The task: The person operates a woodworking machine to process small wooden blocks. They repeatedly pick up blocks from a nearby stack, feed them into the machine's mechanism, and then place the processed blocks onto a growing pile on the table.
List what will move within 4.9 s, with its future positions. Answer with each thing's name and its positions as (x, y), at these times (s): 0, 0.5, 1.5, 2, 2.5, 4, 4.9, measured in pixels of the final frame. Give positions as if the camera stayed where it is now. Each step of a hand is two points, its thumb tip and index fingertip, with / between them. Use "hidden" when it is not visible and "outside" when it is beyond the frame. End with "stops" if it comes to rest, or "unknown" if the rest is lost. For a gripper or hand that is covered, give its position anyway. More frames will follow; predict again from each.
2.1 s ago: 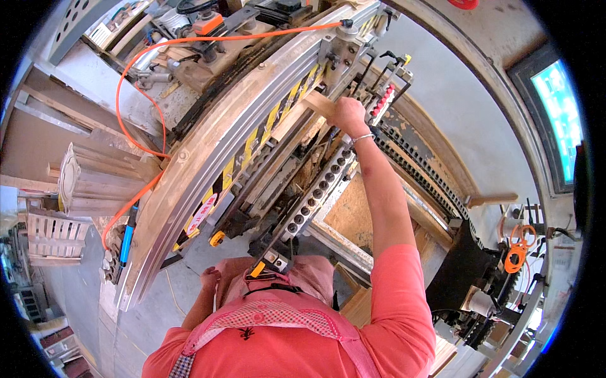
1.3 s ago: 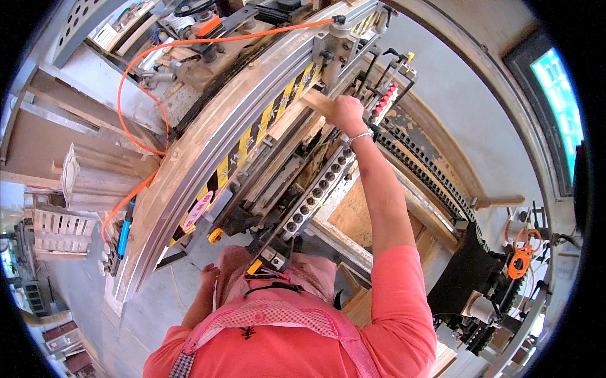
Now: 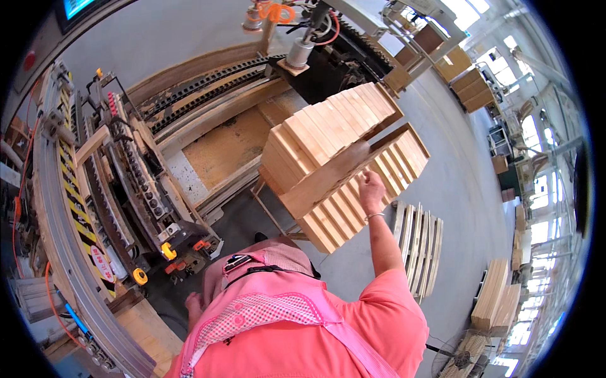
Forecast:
small wooden block: (92, 145) (92, 145) (92, 145) (92, 145) (90, 153) (137, 221) (144, 224)
small wooden block: (376, 176) (390, 167) (282, 139) (102, 138) (91, 145) (91, 149) (91, 152)
left hand: (197, 293)/(192, 290) (203, 282)/(198, 278) (201, 288)/(199, 286) (195, 292)/(192, 291) (171, 279)/(164, 279) (145, 222)/(139, 217) (143, 229)/(146, 219)
right hand: (362, 177)/(364, 173) (386, 183)/(391, 178) (297, 150)/(297, 133) (120, 134)/(118, 125) (103, 144)/(101, 134) (104, 148)/(101, 138) (105, 150)/(104, 139)

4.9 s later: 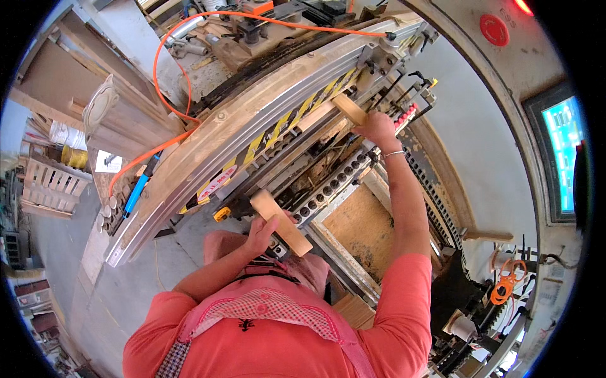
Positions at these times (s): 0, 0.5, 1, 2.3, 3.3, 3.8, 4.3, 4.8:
small wooden block: (281, 223) (283, 223) (282, 222) (284, 222) (284, 224) (225, 245) (131, 236) (146, 215)
small wooden block: (353, 112) (354, 111) (353, 110) (353, 110) (354, 109) (354, 110) (376, 129) hidden
left hand: (276, 217)/(288, 214) (276, 216)/(287, 213) (275, 215)/(286, 213) (276, 218)/(288, 215) (281, 216)/(291, 213) (224, 234)/(234, 232) (134, 238)/(133, 232) (149, 216)/(149, 213)
right hand: (357, 130)/(370, 124) (358, 127)/(370, 123) (357, 126)/(369, 121) (356, 123)/(366, 120) (357, 122)/(366, 116) (355, 120)/(367, 106) (364, 179)/(374, 171) (363, 232)/(368, 231)

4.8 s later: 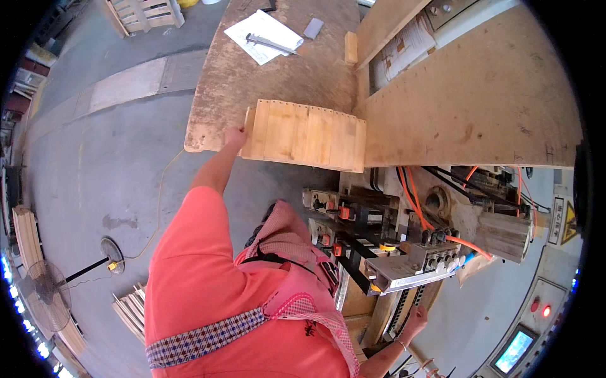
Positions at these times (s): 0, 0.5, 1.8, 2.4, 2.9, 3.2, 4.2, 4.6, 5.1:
left hand: (246, 132)/(246, 127) (245, 136)/(246, 131) (359, 259)/(363, 255) (395, 288)/(400, 289) stops
right hand: (415, 308)/(417, 309) (405, 315)/(411, 313) (461, 253)/(468, 254) (460, 249)/(464, 250) stops

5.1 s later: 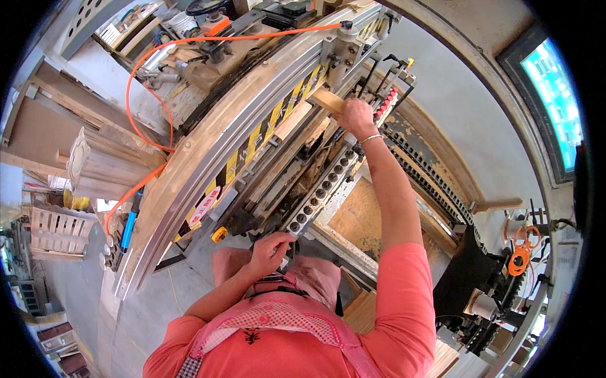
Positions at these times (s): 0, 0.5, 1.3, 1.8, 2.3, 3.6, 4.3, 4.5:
small wooden block: (330, 102) (333, 104) (343, 107) (343, 107) (343, 107) (343, 107) (333, 107) (333, 107)
small wooden block: hidden hidden outside outside outside (384, 273) (336, 102) (337, 101)
left hand: (286, 242)/(292, 240) (292, 238)/(297, 234) (289, 215)/(296, 211) (285, 206)/(291, 200) (286, 206)/(292, 200) (299, 237)/(303, 234) (292, 241)/(295, 237) (292, 240)/(296, 235)
right hand: (336, 117)/(348, 112) (344, 117)/(357, 103) (348, 375)/(349, 377) outside outside (387, 285)/(400, 278) (346, 117)/(354, 109) (351, 117)/(359, 110)

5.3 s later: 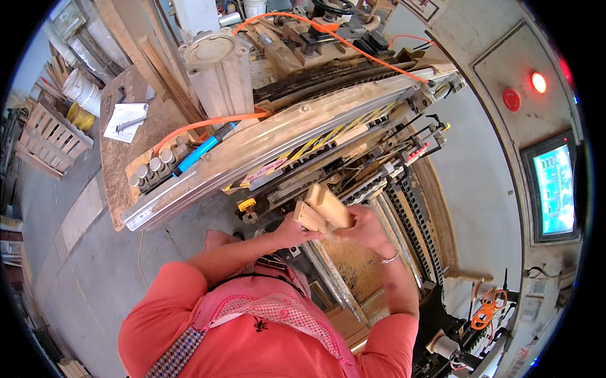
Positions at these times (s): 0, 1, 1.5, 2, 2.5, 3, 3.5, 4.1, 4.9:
small wooden block: (330, 207) (390, 141) (391, 144) (386, 138) (386, 138) (388, 137) (389, 136) (387, 133) (386, 132)
left hand: (321, 234)/(321, 216) (329, 244)/(325, 226) (333, 246)/(328, 228) (328, 242)/(324, 226) (326, 242)/(324, 223) (316, 241)/(318, 223) (311, 241)/(313, 223) stops
right hand: (341, 229)/(348, 214) (391, 154)/(400, 149) (393, 155)/(402, 150) (389, 154)/(401, 152) (388, 152)/(400, 151) (385, 152)/(398, 150) (382, 150)/(394, 149) (378, 146)/(391, 144) (377, 144)/(388, 144)

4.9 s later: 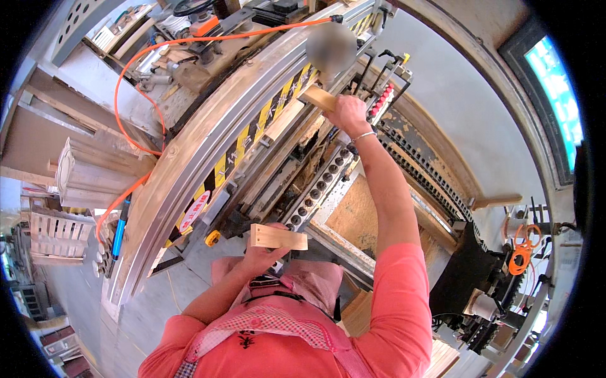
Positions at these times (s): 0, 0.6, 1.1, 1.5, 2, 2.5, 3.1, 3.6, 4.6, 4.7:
small wooden block: (278, 238) (285, 241) (246, 258) (161, 281) (152, 248) (156, 246) (153, 242) hidden hidden hidden
small wooden block: (322, 100) (323, 102) (323, 105) (323, 114) hidden hidden (325, 117) (325, 117) (321, 107) (321, 106)
left hand: (288, 248)/(283, 230) (285, 246)/(290, 228) (242, 260)/(248, 254) (162, 283)/(155, 276) (151, 252)/(150, 249) (155, 250)/(154, 246) (151, 252)/(150, 249) (200, 269)/(200, 265) (275, 240)/(278, 237) (275, 239)/(278, 237)
right hand: (326, 114)/(340, 108) (329, 113)/(342, 105) (328, 108)/(346, 105) (347, 118)/(357, 102) (373, 222)/(382, 213) (372, 269)/(381, 264) (364, 262)/(373, 263) (361, 145)/(369, 137) (336, 121)/(345, 117) (336, 121)/(345, 117)

